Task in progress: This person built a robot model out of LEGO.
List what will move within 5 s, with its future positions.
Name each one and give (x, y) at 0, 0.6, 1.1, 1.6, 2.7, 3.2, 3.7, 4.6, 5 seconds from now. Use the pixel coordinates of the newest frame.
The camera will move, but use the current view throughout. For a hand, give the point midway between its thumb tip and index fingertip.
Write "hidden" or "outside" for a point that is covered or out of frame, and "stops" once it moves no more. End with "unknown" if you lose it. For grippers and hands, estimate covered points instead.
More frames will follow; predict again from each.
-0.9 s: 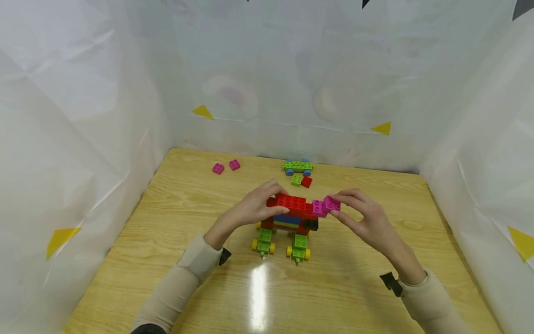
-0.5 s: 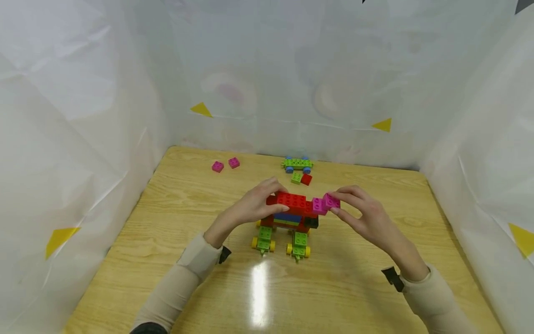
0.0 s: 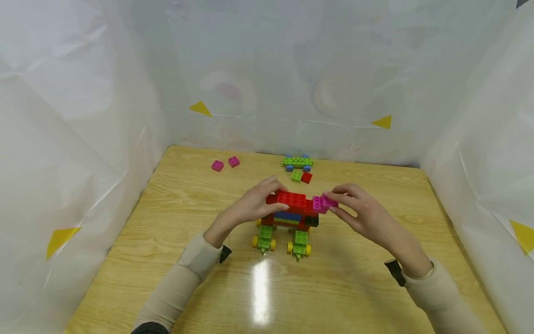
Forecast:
right hand: (331, 205) (329, 205) (328, 206) (324, 207) (325, 204) (324, 204) (321, 209) (315, 203) (313, 203)

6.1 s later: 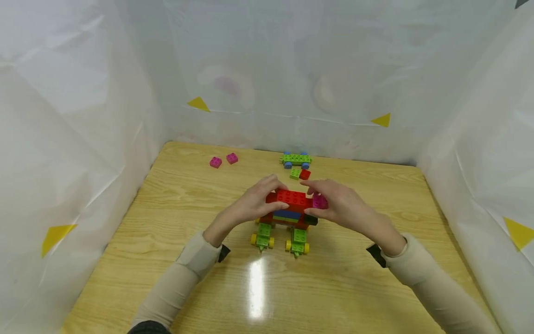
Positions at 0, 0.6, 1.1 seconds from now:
left hand: (290, 200) (289, 201) (266, 194)
right hand: (305, 199) (295, 203) (294, 196)

